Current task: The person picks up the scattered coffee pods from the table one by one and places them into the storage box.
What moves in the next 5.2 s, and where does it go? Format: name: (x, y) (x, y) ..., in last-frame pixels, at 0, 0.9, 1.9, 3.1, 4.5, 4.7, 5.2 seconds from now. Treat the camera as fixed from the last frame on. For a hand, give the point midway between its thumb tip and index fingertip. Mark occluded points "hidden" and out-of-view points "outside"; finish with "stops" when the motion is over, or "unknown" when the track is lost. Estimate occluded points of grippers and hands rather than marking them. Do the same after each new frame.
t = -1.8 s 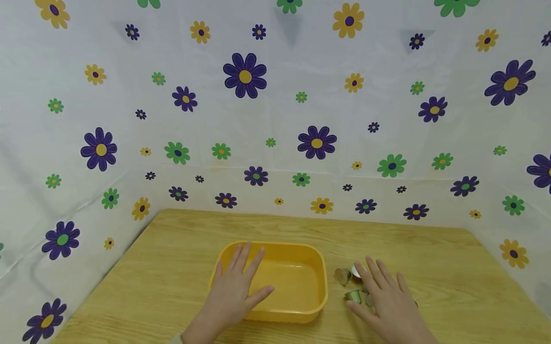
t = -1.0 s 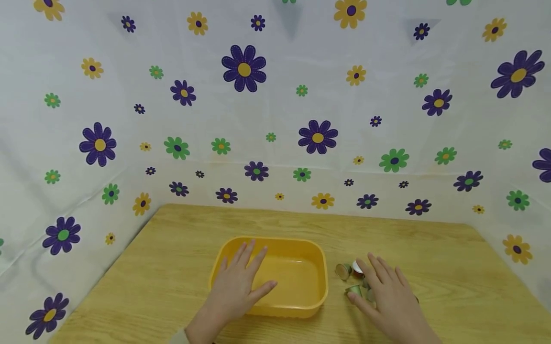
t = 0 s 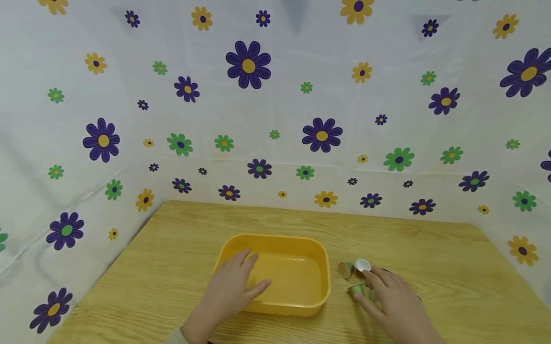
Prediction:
left hand: (256, 261) (236, 259) unknown
right hand: (343, 275) (349, 277) (377, 265) (389, 277) (394, 289) (395, 291) (394, 295)

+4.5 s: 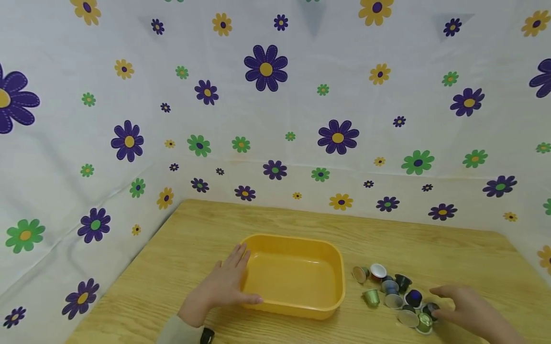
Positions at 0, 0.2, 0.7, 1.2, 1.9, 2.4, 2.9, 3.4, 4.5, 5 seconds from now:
dark gray coffee pod: (431, 311) (431, 311) (431, 311) (433, 313) (434, 313) (436, 306) (427, 293) (412, 286) (376, 274) (355, 269)
right hand: (412, 296) (412, 297) (412, 302) (413, 306) (413, 305) (417, 300) (407, 287) (397, 281) (363, 271) (343, 268)

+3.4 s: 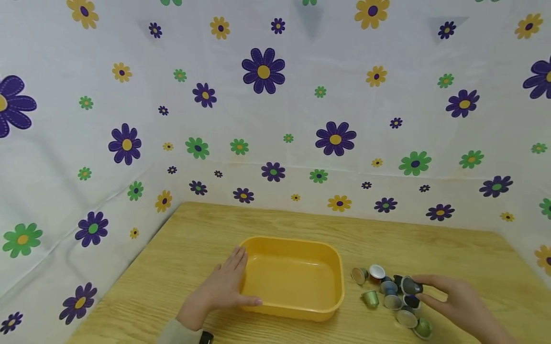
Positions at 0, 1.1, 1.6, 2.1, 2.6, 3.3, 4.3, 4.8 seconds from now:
dark gray coffee pod: (411, 287) (375, 275) (354, 270) (333, 268) (317, 269) (309, 274) (315, 279) (316, 281)
right hand: (396, 282) (362, 272) (342, 269) (323, 265) (308, 267) (300, 271) (304, 276) unknown

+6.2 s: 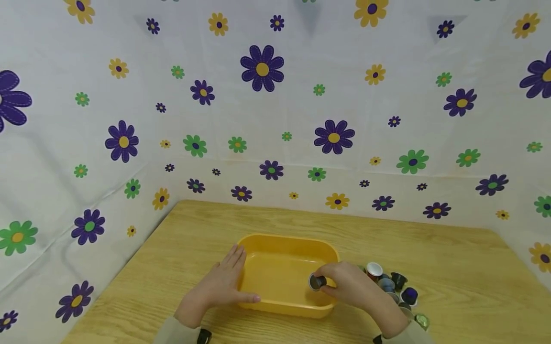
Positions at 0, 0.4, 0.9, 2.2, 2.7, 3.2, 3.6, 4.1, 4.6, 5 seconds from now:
dark gray coffee pod: (318, 282) (317, 295) (315, 301) stops
right hand: (306, 278) (306, 278) (314, 280) (383, 288) (414, 278) (415, 281) (409, 293) (405, 300) (404, 305) (402, 310)

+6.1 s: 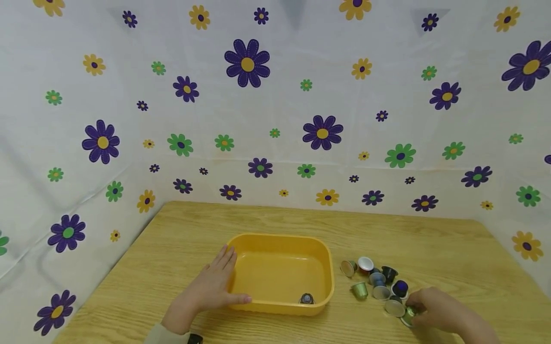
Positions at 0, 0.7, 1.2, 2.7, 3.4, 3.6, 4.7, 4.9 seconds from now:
metallic green coffee pod: (409, 315) (412, 301) (395, 286) (332, 265) (319, 262) (312, 261) (283, 259) (279, 259)
right hand: (392, 308) (392, 297) (377, 280) (319, 260) (307, 258) (301, 257) (273, 254) (269, 255)

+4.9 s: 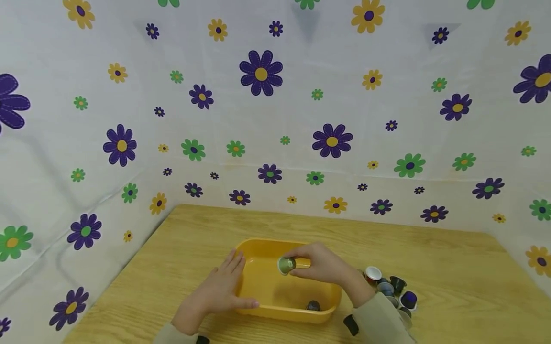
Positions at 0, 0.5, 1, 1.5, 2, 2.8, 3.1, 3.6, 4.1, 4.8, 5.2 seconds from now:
metallic green coffee pod: (287, 265) (279, 265) (280, 266) (281, 296) stops
right hand: (277, 260) (269, 260) (270, 261) (275, 260) (287, 259) (317, 260) (326, 261) (347, 263) (373, 268) (390, 275) (389, 282)

